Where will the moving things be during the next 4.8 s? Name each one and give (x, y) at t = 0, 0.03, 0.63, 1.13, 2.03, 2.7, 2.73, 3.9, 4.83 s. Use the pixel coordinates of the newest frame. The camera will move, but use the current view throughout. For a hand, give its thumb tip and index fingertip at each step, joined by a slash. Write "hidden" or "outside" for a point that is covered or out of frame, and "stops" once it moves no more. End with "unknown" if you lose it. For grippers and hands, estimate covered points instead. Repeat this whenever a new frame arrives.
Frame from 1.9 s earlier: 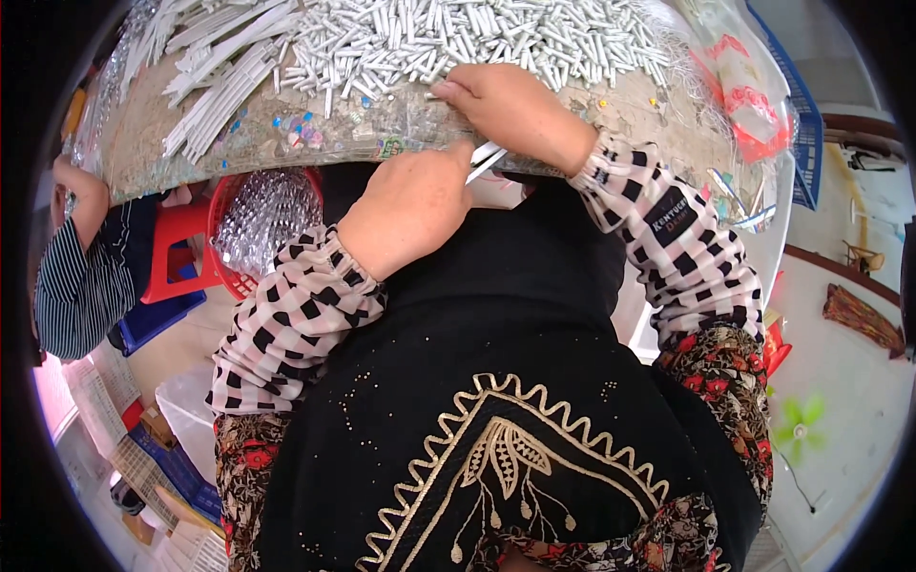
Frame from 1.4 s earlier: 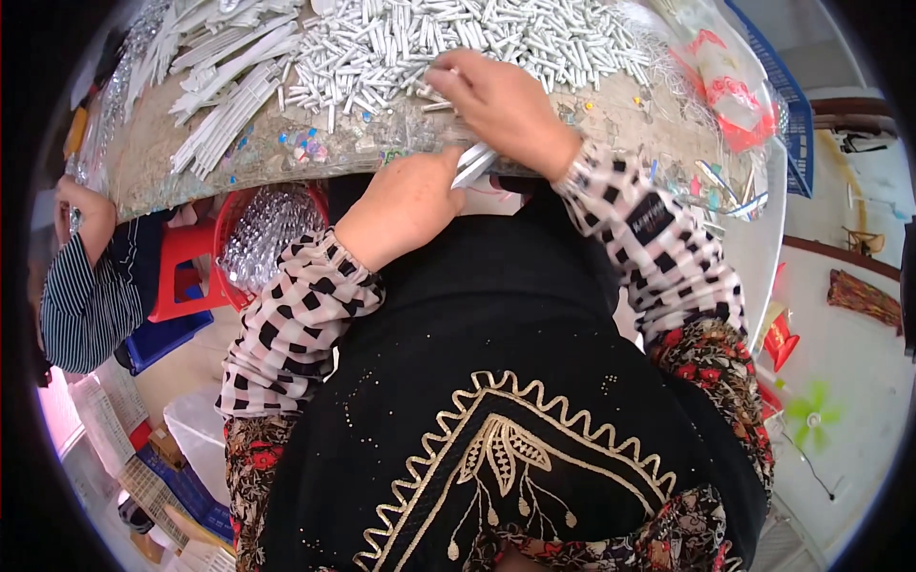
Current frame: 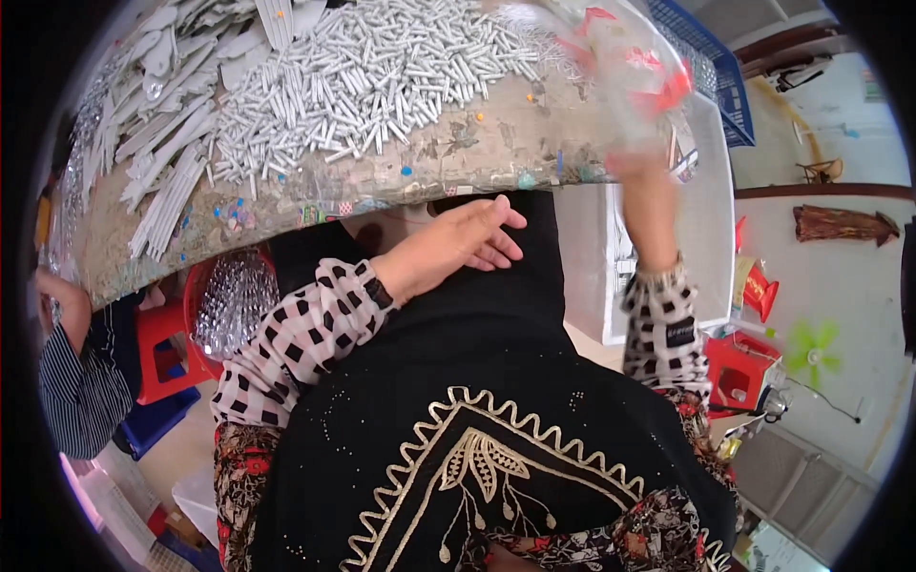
white plastic clip assembly: (627, 107) (605, 131) (508, 194) (533, 215) hidden hidden hidden hidden hidden
left hand: (506, 201)/(519, 230) (506, 200)/(518, 230) (437, 132)/(487, 115) (478, 155)/(520, 130) (510, 208)/(521, 215) (491, 203)/(507, 206) (490, 204)/(505, 207) unknown
right hand: (623, 159)/(628, 162) (623, 163)/(630, 167) (557, 233)/(512, 262) (571, 268)/(523, 262) (632, 145)/(632, 130) (615, 52)/(605, 40) (613, 70)/(604, 58) (578, 104)/(573, 92) (552, 57)/(540, 42)

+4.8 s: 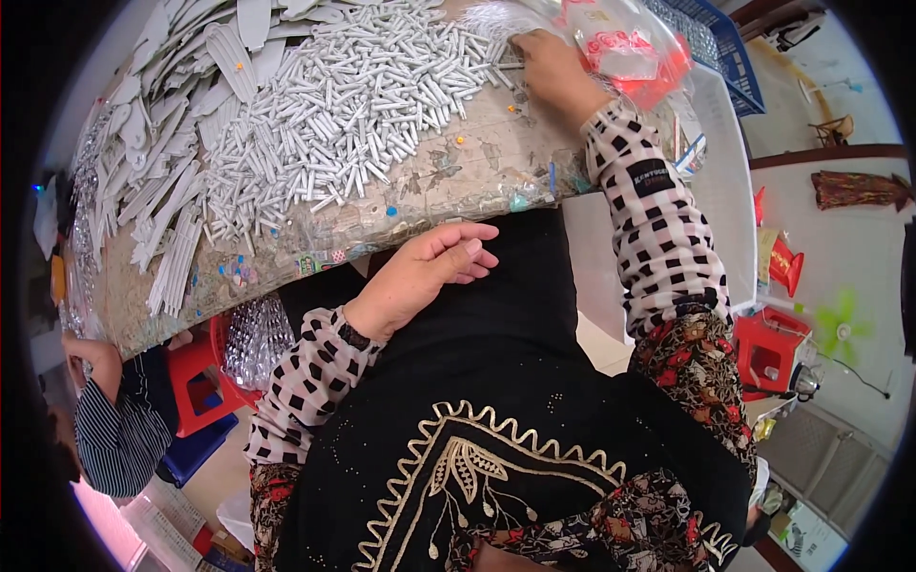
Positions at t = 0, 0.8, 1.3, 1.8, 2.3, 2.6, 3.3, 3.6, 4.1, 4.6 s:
broad white plastic clip half: hidden hidden hidden hidden hidden hidden hidden hidden (264, 78) (405, 142)
left hand: (473, 242)/(491, 236) (474, 245)/(492, 239) (477, 248)/(494, 242) (471, 249)/(490, 242) (477, 250)/(494, 243) (471, 250)/(489, 239) (104, 341)/(131, 329) (395, 479)/(431, 423) (195, 263)/(174, 246) (199, 263)/(173, 245)
right hand: (527, 54)/(512, 40) (528, 77)/(511, 63) (522, 130)/(517, 101) (514, 124)/(510, 86) (538, 122)/(563, 88) (533, 114)/(551, 75) (267, 56)/(276, 51) (256, 47)/(239, 46) (290, 75)/(269, 47) (405, 133)/(410, 103)

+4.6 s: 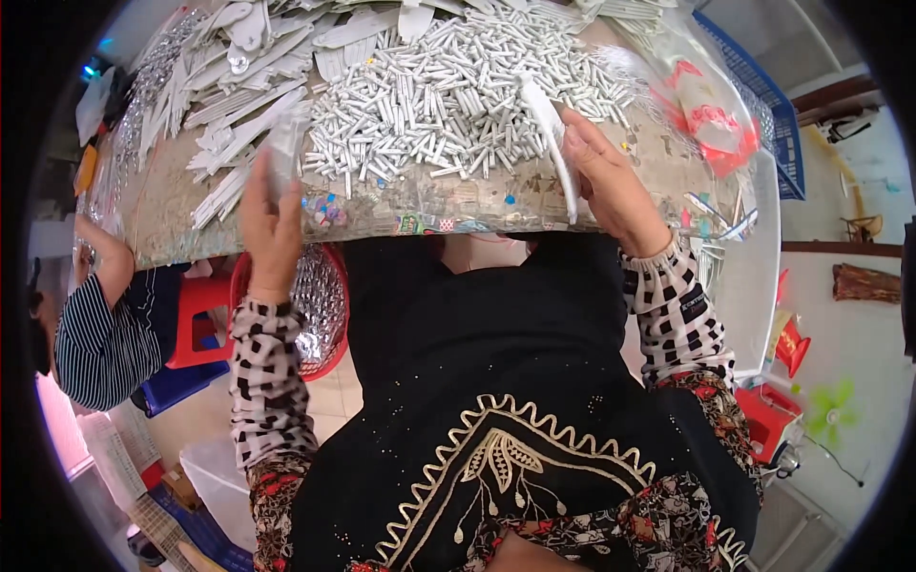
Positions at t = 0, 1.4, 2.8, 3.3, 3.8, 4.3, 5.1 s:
broad white plastic clip half: (551, 143) (517, 205) (474, 279) (507, 250) (523, 210) (535, 196) (534, 195)
ribbed white plastic clip half: (286, 154) (484, 227) (491, 243) (503, 237) (516, 199) (531, 188) (532, 185)
left hand: (294, 180)/(269, 151) (472, 188)/(489, 131) (500, 264)/(510, 255) (509, 276)/(499, 263) (511, 229)/(495, 218) (514, 216)/(502, 206) (515, 217)/(505, 206)
right hand: (564, 135)/(558, 112) (517, 268)/(523, 197) (529, 243)/(524, 219) (539, 234)/(537, 215) (579, 121)/(582, 110) (578, 126)/(578, 105) (551, 176)/(560, 162)

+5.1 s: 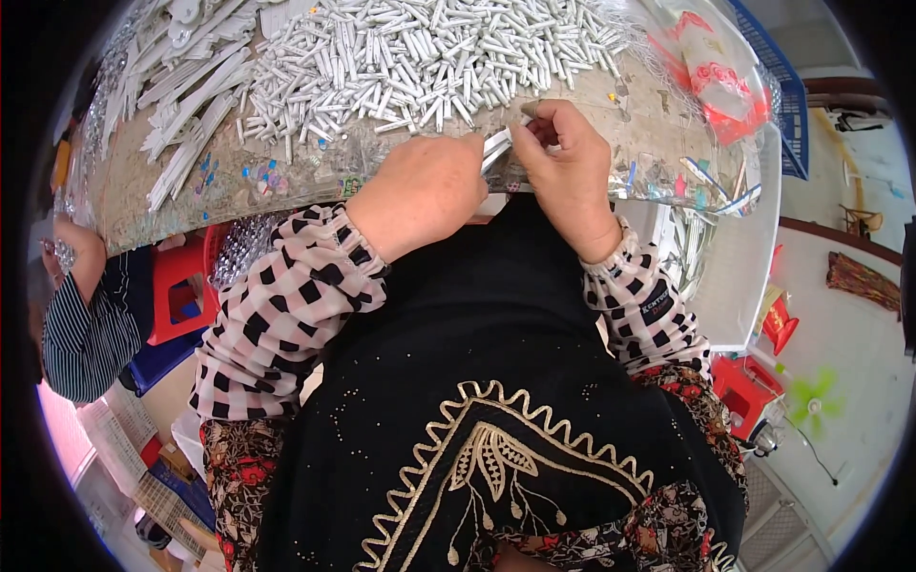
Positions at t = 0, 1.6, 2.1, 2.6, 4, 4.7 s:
broad white plastic clip half: (494, 152) (598, 186) (720, 134) (693, 149) hidden hidden
ribbed white plastic clip half: (492, 140) hidden hidden (683, 149) hidden hidden
left hand: (471, 178)/(460, 164) (622, 158)/(619, 146) (593, 215)/(593, 228) (594, 212)/(599, 227) (200, 150)/(196, 138) (204, 177)/(202, 163)
right hand: (516, 129)/(527, 113) (585, 226)/(573, 203) (720, 189)/(722, 185) (687, 194)/(694, 187) (766, 253)/(784, 247) (298, 180)/(284, 160)

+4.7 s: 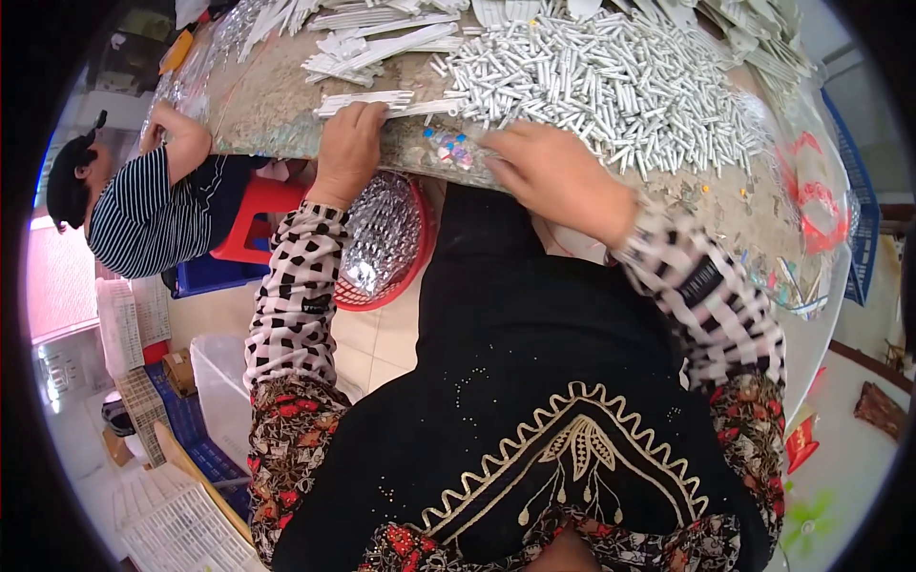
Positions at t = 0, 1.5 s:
ribbed white plastic clip half: (366, 103) (436, 30)
left hand: (377, 119)/(381, 105) (494, 43)/(483, 22)
right hand: (500, 161)/(492, 139) outside

